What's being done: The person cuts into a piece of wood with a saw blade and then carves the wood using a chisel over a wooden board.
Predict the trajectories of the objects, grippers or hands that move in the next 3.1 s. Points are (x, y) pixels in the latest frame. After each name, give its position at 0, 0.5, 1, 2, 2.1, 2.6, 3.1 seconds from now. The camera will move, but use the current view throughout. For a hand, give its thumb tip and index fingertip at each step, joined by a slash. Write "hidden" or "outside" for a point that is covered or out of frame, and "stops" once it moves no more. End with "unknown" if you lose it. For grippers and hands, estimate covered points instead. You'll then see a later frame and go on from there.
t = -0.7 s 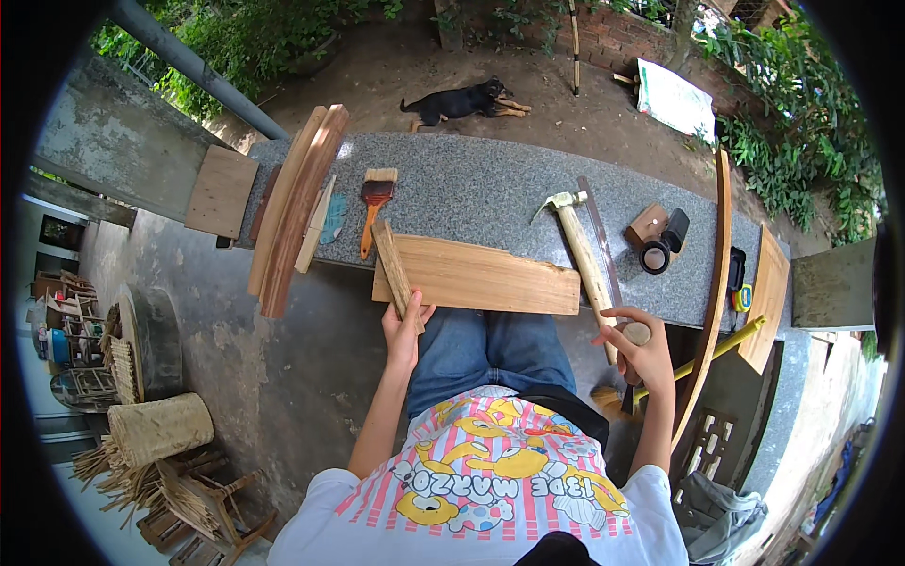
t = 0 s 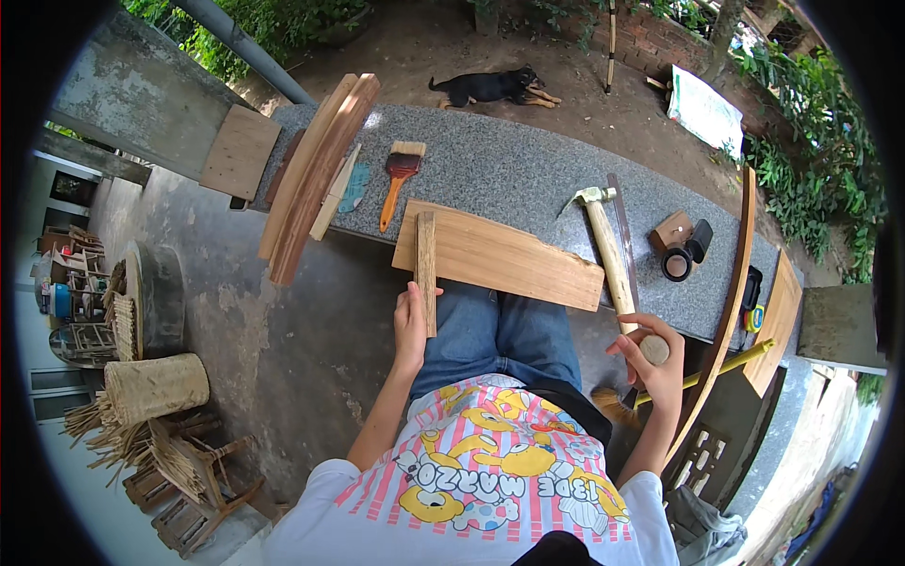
short rough wooden stick: (426, 273) (486, 282) (495, 280) (503, 274) (506, 267) stops
chisel with round wooden handle: (648, 358) (638, 368) (634, 337) (569, 274) (571, 274) (586, 267) (573, 242)
left hand: (410, 284)/(436, 290) (466, 287)/(486, 296) (489, 294)/(500, 300) (501, 292)/(491, 228) (502, 283)/(488, 237) (486, 282)/(477, 256) (490, 280)/(482, 255)
right hand: (617, 340)/(620, 322) (602, 356)/(608, 333) (604, 342)/(611, 326) (548, 270)/(563, 263) (553, 272)/(569, 267) (576, 249)/(590, 259) (553, 245)/(562, 248)

